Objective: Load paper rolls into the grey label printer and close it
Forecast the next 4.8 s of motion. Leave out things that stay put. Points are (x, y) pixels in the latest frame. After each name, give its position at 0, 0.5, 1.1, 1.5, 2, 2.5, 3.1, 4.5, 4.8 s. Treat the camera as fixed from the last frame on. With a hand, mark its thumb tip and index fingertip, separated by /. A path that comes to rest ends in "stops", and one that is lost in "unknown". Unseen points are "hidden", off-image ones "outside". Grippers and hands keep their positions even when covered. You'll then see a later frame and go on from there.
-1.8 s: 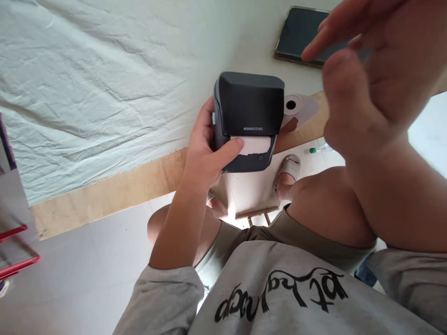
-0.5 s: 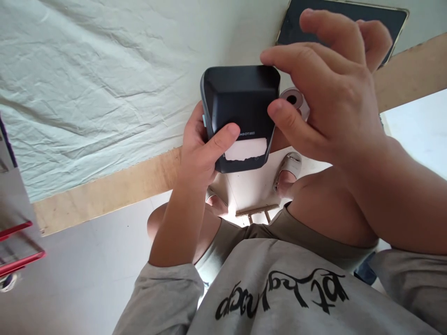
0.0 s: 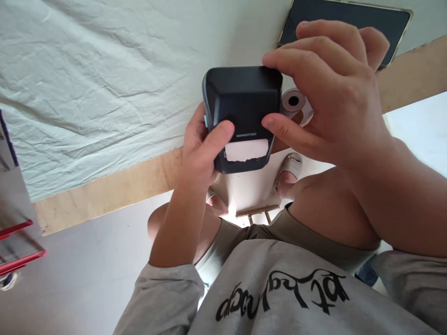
grey label printer: (242, 119) (240, 117) (244, 108) (243, 110) (243, 110) (244, 108) (245, 110) (243, 112) (242, 114)
thin white paper roll with wide black core: hidden hidden (244, 109) (246, 113) (304, 76) (374, 32) (326, 60) stops
white paper roll with narrow core: (293, 103) (293, 103) (293, 103) (293, 103) (293, 103) (293, 103) (293, 103) hidden (252, 98)
left hand: (227, 112)/(235, 103) (210, 115)/(216, 128) (210, 101)/(229, 107) (220, 109)/(234, 110) (215, 107)/(230, 113) (215, 106)/(231, 114) (215, 104)/(234, 111) (215, 101)/(236, 110) (215, 109)/(236, 106)
right hand: (264, 124)/(266, 64) (266, 133)/(265, 70) (308, 72)/(290, 57) (267, 99)/(261, 90) unknown

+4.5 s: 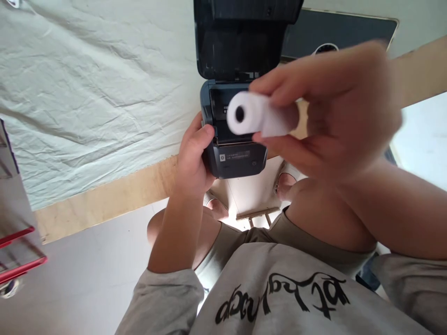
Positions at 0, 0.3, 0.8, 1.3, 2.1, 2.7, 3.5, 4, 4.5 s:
grey label printer: (234, 123) (234, 125) (234, 124) (238, 120) (236, 132) (238, 131) (234, 129) (240, 130) (239, 127)
white paper roll with narrow core: hidden (242, 111) (236, 131) (242, 135) hidden hidden (238, 126) (246, 132) (356, 74)
left hand: (207, 114)/(228, 122) (207, 120)/(227, 118) (235, 148)/(219, 98) (237, 156)/(207, 87) (211, 122)/(230, 115) (195, 112)/(224, 123) (209, 117)/(230, 118) (214, 120)/(239, 119) (210, 118)/(228, 108)

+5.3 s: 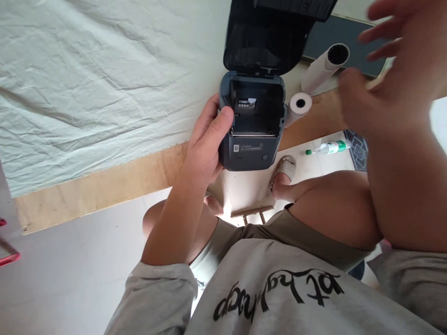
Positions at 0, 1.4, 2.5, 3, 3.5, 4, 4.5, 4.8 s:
thin white paper roll with wide black core: (325, 69) (266, 96) hidden hidden hidden hidden (253, 112) (253, 112)
left hand: (227, 98)/(247, 101) (236, 111)/(245, 97) (252, 142)/(235, 84) (243, 111)/(245, 109) (212, 93)/(243, 94) (201, 100)/(226, 115) (217, 96)/(244, 100) (224, 98)/(244, 103)
right hand: (344, 82)/(359, 14) (276, 112)/(271, 90) (367, 41)/outside (258, 128)/(261, 80) (261, 129)/(265, 72) (259, 143)/(263, 72) (337, 41)/(334, 29) (289, 79)/(283, 80)

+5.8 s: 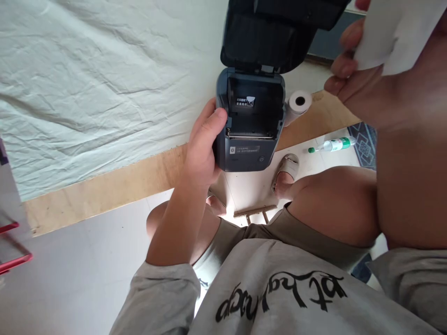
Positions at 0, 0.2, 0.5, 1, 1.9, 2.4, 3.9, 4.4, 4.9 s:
thin white paper roll with wide black core: (398, 33) (350, 56) (323, 66) (308, 68) stops
white paper roll with narrow core: (297, 105) (297, 105) (297, 105) (297, 105) (302, 117) (298, 88) hidden hidden hidden
left hand: (221, 99)/(244, 102) (221, 98)/(245, 102) (221, 98)/(243, 100) (221, 98)/(239, 103) (220, 100)/(241, 102) (236, 115)/(239, 100) (243, 156)/(228, 86) (236, 117)/(238, 104) (217, 108)/(214, 130)
right hand: outside/(333, 12) (323, 63)/(331, 52) (303, 85)/(317, 57) unknown

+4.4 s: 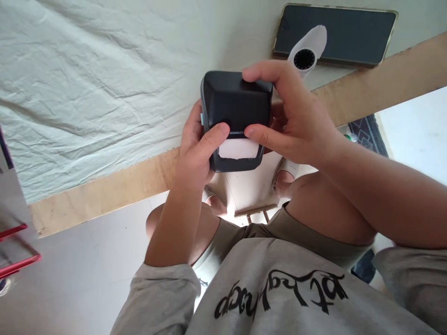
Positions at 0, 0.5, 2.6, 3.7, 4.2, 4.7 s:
thin white paper roll with wide black core: (302, 59) (302, 59) (302, 59) (304, 67) (312, 71) (327, 60)
left hand: (226, 119)/(229, 106) (207, 111)/(206, 133) (214, 106)/(232, 98) (213, 107)/(224, 96) stops

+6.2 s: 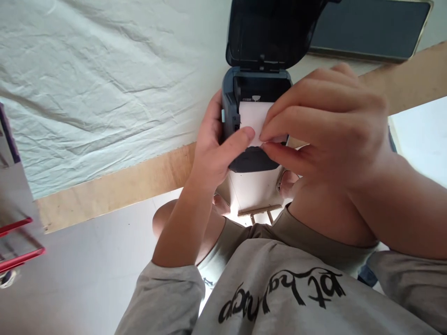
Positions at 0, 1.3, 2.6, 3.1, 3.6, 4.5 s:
grey label printer: (256, 113) (264, 119) (274, 143) (270, 118) (266, 126) (266, 122)
left hand: (245, 130)/(245, 102) (260, 132)/(260, 102) (287, 156)/(297, 89) (263, 134)/(263, 104) (265, 138)/(260, 108) (231, 111)/(234, 134)

